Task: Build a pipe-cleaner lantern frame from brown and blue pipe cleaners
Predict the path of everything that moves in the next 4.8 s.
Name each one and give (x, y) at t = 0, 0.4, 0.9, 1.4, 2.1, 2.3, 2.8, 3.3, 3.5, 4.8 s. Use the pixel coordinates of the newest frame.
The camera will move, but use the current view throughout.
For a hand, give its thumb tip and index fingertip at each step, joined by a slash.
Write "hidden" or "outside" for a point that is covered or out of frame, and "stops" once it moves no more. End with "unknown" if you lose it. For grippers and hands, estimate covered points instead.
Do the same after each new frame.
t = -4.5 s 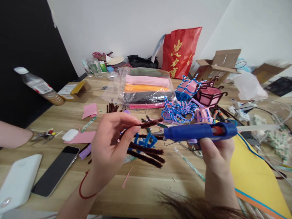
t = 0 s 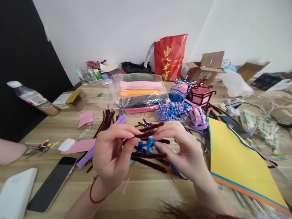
brown and blue pipe-cleaner lantern frame: (145, 147) (150, 146) (152, 147) (153, 148) (154, 148) (154, 148) (155, 149) (156, 151) (157, 152) (155, 154)
left hand: (136, 136)/(134, 138) (146, 136)/(142, 134) (143, 138)/(153, 133) (146, 138)/(145, 134) (148, 137)/(146, 135) (147, 138)/(146, 135) (146, 140)/(151, 139) (145, 147)/(151, 147) (148, 153)/(156, 153) (144, 155)/(152, 158)
right hand: (154, 143)/(155, 142) (157, 142)/(156, 143) (158, 142)/(156, 141) (159, 143)/(156, 139) (161, 143)/(157, 140) (160, 142)/(158, 141) (161, 142)/(159, 141) (162, 144)/(161, 142) (161, 144)/(161, 142) (156, 148)/(155, 145)

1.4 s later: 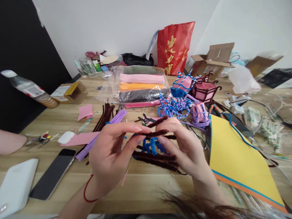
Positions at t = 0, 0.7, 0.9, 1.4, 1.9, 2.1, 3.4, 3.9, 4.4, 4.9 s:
brown and blue pipe-cleaner lantern frame: (151, 146) (152, 146) (152, 146) (154, 147) (155, 149) (155, 150) (153, 152) (148, 137) (145, 131) (151, 118)
left hand: (143, 135)/(142, 131) (147, 134)/(144, 131) (145, 135)/(144, 132) (144, 137)/(149, 136) (143, 144)/(149, 145) (145, 151)/(154, 152) (141, 153)/(149, 157) (146, 129)/(153, 127) (137, 131)/(144, 128) (140, 135)/(144, 131)
right hand: (158, 140)/(154, 136) (160, 140)/(157, 137) (159, 140)/(157, 138) (160, 139)/(158, 138) (161, 141)/(160, 139) (161, 141)/(160, 140) (154, 145)/(154, 142) (154, 129)/(154, 128) (157, 128)/(158, 126) (156, 135)/(160, 131)

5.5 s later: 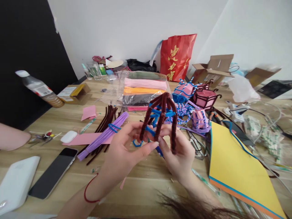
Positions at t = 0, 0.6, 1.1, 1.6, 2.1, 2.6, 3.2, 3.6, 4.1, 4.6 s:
brown and blue pipe-cleaner lantern frame: (160, 120) (161, 125) (160, 125) (160, 126) (159, 125) (158, 124) (158, 123) (157, 123) (156, 124) (157, 127)
left hand: (157, 142)/(151, 129) (159, 148)/(156, 135) (159, 150)/(155, 138) (159, 147)/(153, 139) (157, 146)/(151, 139) (154, 141)/(151, 134) (156, 137)/(153, 131) (159, 143)/(153, 138) (159, 143)/(155, 135) (157, 148)/(159, 137)
right hand: (157, 137)/(156, 138) (160, 142)/(156, 141) (157, 142)/(156, 143) (155, 142)/(157, 142) (155, 141)/(158, 141) (164, 134)/(162, 134) (160, 139)/(163, 138) (153, 140)/(156, 142) (157, 136)/(154, 138) (154, 143)/(156, 141)

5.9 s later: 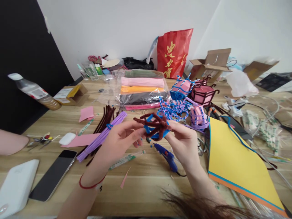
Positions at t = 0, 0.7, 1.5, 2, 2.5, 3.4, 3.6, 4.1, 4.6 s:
brown and blue pipe-cleaner lantern frame: (155, 127) (155, 130) (159, 138) (153, 125) (157, 122) (154, 120) (154, 121) (155, 120) (151, 117)
left hand: (151, 130)/(147, 132) (152, 131)/(145, 138) (159, 139)/(153, 142) (145, 121)/(140, 128) (148, 131)/(145, 117) (148, 127)/(134, 117) (149, 128)/(134, 118) (153, 132)/(139, 120) (148, 127)/(135, 117)
right hand: (158, 131)/(158, 127) (160, 134)/(157, 134) (159, 134)/(161, 139) (155, 133)/(159, 136) (156, 131)/(154, 126) (155, 136)/(163, 129) (153, 138)/(156, 136) (157, 133)/(156, 137) (152, 132)/(148, 135)

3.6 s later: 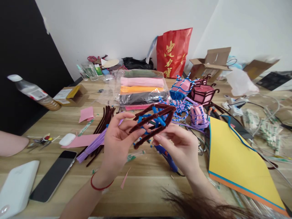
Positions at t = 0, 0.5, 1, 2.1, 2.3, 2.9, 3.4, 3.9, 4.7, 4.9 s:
brown and blue pipe-cleaner lantern frame: (153, 122) (154, 121) (150, 118) (157, 122) (157, 122) (154, 121) (155, 120) (154, 118) (153, 116) (153, 116)
left hand: (148, 128)/(133, 118) (152, 133)/(138, 120) (147, 127)/(134, 118) (151, 134)/(142, 122) (153, 135)/(140, 125) (149, 135)/(140, 123) (148, 133)/(140, 124) (148, 131)/(137, 125) (147, 130)/(142, 129) (147, 131)/(142, 130)
right hand: (152, 138)/(155, 137) (156, 133)/(155, 137) (152, 132)/(148, 135) (157, 137)/(155, 141) (156, 138)/(155, 142) (154, 139)/(154, 141) (152, 137)/(154, 140) (150, 136)/(155, 139) (157, 129)/(159, 128) (159, 129)/(161, 128)

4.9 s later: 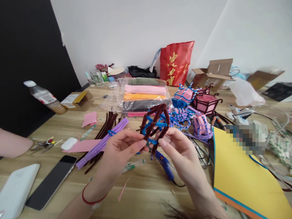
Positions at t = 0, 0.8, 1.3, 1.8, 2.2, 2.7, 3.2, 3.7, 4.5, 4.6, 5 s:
brown and blue pipe-cleaner lantern frame: (155, 127) (154, 126) (154, 128) (155, 128) (153, 126) (148, 127) (147, 129) (147, 128) (153, 125) (158, 122) (160, 122)
left hand: (148, 142)/(143, 140) (146, 139)/(134, 137) (146, 141)/(132, 142) (149, 142)/(134, 140) (147, 140)/(140, 134) (146, 141)/(138, 136) (151, 143)/(140, 136) (147, 141)/(137, 135) (153, 142)/(142, 131) (158, 144)/(150, 133) (157, 139)/(152, 132)
right hand: (160, 141)/(162, 139) (154, 147)/(159, 138) (153, 149)/(160, 138) (156, 147)/(163, 133) (154, 146)/(160, 133) (150, 151)/(159, 139) (148, 149)/(155, 139) (149, 146)/(155, 142) (157, 144)/(162, 136) (162, 140)/(167, 132) (163, 140)/(168, 132)

